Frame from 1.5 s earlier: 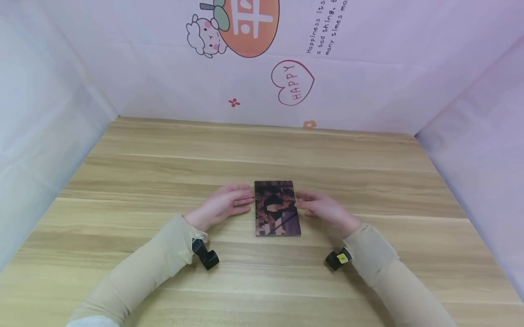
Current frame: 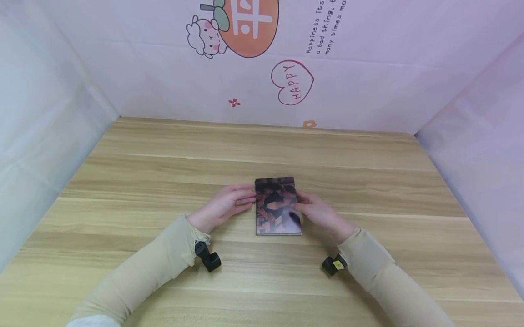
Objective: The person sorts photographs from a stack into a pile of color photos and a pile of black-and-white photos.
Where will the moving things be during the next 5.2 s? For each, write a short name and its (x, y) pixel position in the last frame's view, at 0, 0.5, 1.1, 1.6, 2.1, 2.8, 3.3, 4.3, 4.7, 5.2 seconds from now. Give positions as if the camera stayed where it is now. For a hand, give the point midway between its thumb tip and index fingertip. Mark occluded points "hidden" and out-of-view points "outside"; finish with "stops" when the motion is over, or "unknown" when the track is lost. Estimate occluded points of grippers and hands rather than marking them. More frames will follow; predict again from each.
color photo of people in warm tones: (278, 205) (266, 202) (224, 186) (205, 188) stops
left hand: (256, 190) (249, 192) (208, 177) (192, 180) (191, 184) (189, 182) (192, 173) (233, 183) (251, 187) (260, 192)
right hand: (295, 197) (289, 192) (246, 179) (228, 182) (226, 185) (225, 183) (226, 175) (273, 185) (294, 188) (305, 194)

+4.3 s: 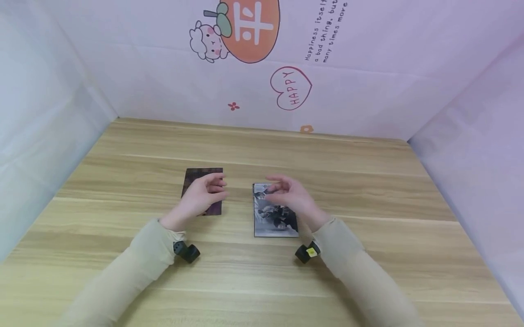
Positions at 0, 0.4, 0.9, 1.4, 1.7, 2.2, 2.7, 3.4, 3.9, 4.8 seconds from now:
black-and-white photo with large figures: (275, 210) (275, 210) (275, 210) (275, 210) (275, 210) (275, 209) (283, 204) (321, 193) (335, 198) (335, 200)
left hand: (232, 184) (249, 189) (258, 194) (259, 199) (261, 201) (262, 204) (267, 197) (306, 188) (321, 192) (320, 195)
right hand: (272, 188) (291, 190) (302, 197) (298, 203) (297, 204) (296, 203) (306, 196) (344, 187) (355, 194) (357, 195)

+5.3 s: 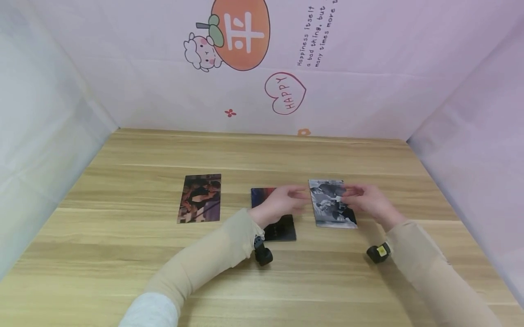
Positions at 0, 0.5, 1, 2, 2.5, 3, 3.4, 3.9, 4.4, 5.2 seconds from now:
color photo of a sunset skyline: (273, 213) (273, 213) (273, 213) (273, 213) (273, 214) (273, 214) (274, 211) (264, 201) (241, 193) (205, 194)
left hand: (312, 195) (295, 193) (272, 195) (254, 202) (255, 202) (256, 204) (257, 203) (249, 195) (227, 189) (192, 191)
right hand: (346, 194) (329, 197) (312, 202) (298, 207) (295, 208) (294, 209) (295, 206) (289, 196) (266, 185) (229, 187)

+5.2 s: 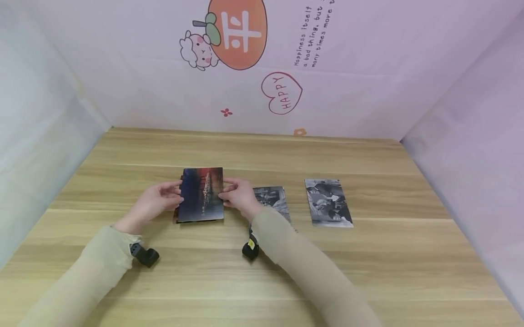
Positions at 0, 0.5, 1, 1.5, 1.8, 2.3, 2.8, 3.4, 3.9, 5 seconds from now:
left hand: (187, 191) (183, 195) (183, 197) (182, 196) (182, 194) (195, 188) (216, 192) (232, 195) (247, 200) (253, 206)
right hand: (225, 187) (219, 189) (218, 191) (218, 193) (219, 188) (224, 181) (239, 180) (267, 188) (289, 192) (291, 205)

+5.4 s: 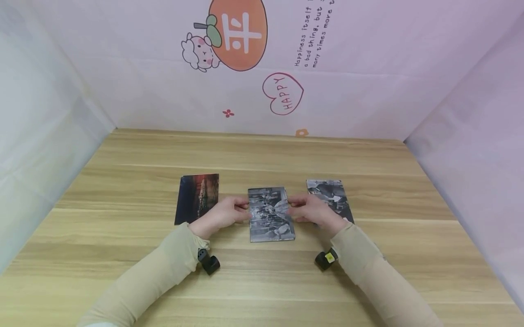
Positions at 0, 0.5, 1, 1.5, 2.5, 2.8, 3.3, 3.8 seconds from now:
black-and-white photo of a crowd: (271, 214) (270, 214) (271, 211) (282, 201) (324, 196) (331, 198) (331, 203) (331, 204)
left hand: (256, 208) (255, 208) (256, 205) (266, 197) (309, 191) (316, 194) (317, 199) (317, 199)
right hand: (291, 206) (291, 206) (293, 203) (305, 194) (344, 191) (351, 193) (351, 199) (350, 200)

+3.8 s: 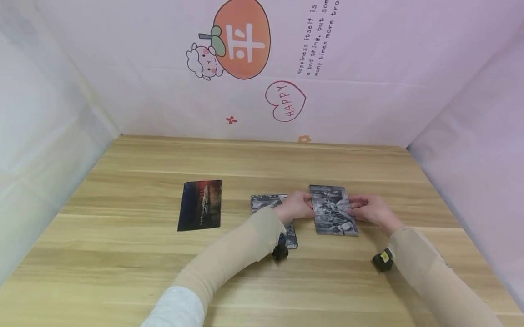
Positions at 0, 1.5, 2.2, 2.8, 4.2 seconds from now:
left hand: (319, 205) (297, 191) (275, 190) (262, 198) (256, 215)
right hand: (352, 206) (333, 205) (312, 207) (301, 213) (294, 215)

